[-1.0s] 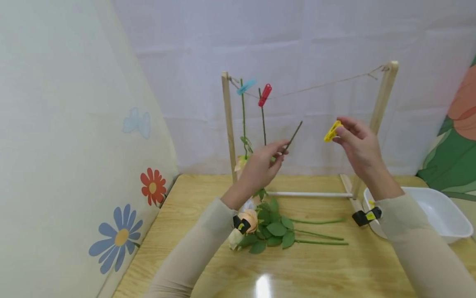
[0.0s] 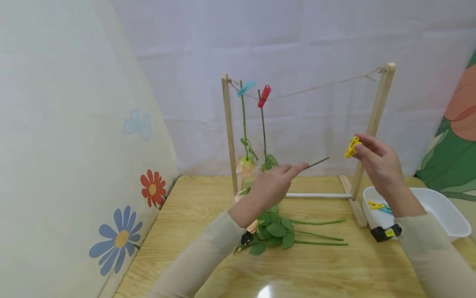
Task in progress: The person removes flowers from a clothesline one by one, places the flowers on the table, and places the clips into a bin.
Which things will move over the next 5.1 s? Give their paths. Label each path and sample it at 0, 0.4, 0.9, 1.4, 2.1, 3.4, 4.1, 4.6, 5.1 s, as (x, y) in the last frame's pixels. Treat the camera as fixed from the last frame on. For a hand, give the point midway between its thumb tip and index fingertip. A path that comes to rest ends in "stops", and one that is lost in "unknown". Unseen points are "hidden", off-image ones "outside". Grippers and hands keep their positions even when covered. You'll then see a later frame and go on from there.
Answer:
yellow clothespin: (352, 147) (361, 154) (374, 161) (384, 168) (398, 181) (398, 205) (387, 219) stops
pale pink rose with dark stem: (283, 175) (281, 182) (281, 189) (279, 193) (280, 200) (280, 209) (280, 215) stops
left hand: (282, 169) (288, 178) (294, 186) (298, 193) (300, 201) (300, 215) (293, 206) (283, 181) (264, 157)
right hand: (337, 141) (346, 147) (360, 155) (371, 162) (382, 174) (377, 202) (372, 195) (359, 172) (340, 149)

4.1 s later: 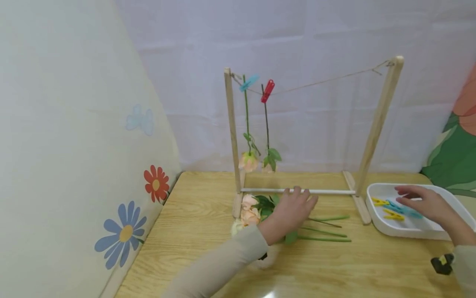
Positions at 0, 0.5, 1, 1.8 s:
left hand: (295, 202) (286, 177) (267, 153) unknown
right hand: (377, 191) (363, 169) (345, 145) unknown

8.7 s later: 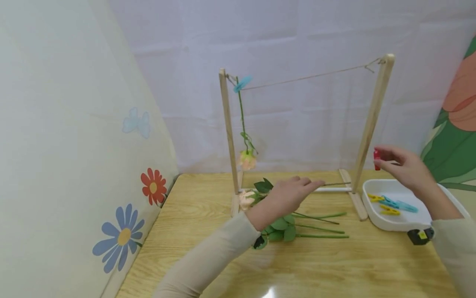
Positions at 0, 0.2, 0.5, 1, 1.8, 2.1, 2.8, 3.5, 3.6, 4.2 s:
red clothespin: (377, 160) (384, 164) (391, 168) (404, 183) (421, 200) (416, 207) (407, 219) (407, 219) (407, 219) hidden
peach rose with leafy stem: (290, 190) (290, 193) (291, 198) (286, 207) (282, 217) (280, 218) (281, 241) stops
left hand: (296, 186) (298, 193) (299, 200) (301, 211) (291, 223) (289, 227) (280, 216) (270, 183) (267, 178) unknown
right hand: (357, 154) (362, 159) (370, 166) (380, 182) (398, 200) unknown

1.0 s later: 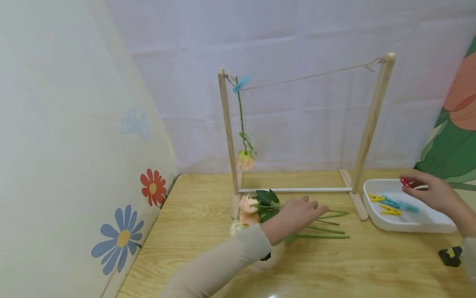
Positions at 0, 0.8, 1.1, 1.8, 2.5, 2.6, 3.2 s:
red clothespin: (405, 183) (422, 200) (417, 207) (408, 219) (408, 219) (408, 219) hidden
peach rose with leafy stem: (286, 208) (282, 218) (280, 218) (282, 242) stops
left hand: (301, 211) (291, 224) (289, 227) (281, 216) (270, 183) (267, 179) unknown
right hand: (381, 182) (399, 200) unknown

